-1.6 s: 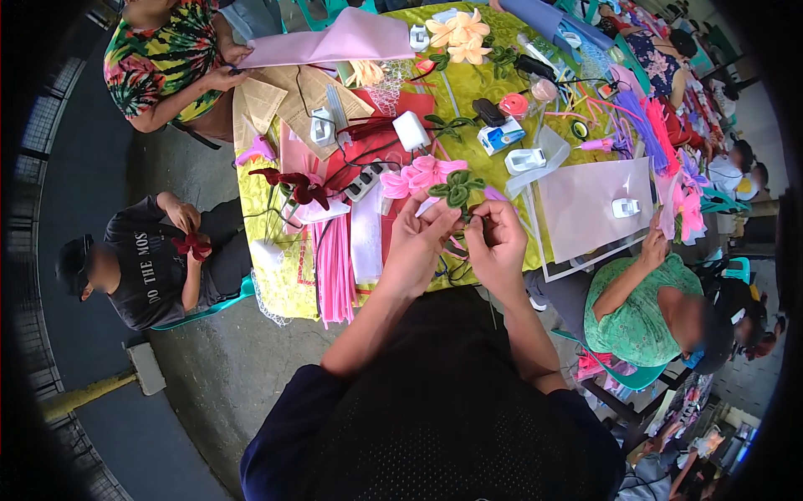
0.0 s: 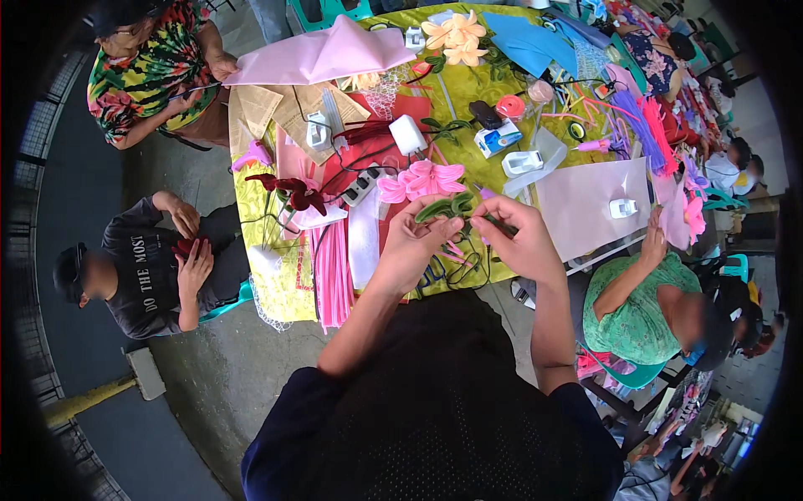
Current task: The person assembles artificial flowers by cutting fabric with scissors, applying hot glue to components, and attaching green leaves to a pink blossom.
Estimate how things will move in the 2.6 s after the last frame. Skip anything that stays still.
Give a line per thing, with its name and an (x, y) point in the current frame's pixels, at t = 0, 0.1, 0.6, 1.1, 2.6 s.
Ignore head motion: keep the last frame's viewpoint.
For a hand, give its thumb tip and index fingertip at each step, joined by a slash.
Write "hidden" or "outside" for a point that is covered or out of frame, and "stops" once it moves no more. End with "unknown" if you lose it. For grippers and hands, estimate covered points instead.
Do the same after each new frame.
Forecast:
green pipe-cleaner leaf sprig: (452, 207) (451, 207) (456, 208) (459, 203) (468, 203)
left hand: (456, 222)/(449, 200) (453, 225)/(449, 199) (455, 229)/(446, 207) (453, 225)/(431, 193) (466, 223)/(451, 181)

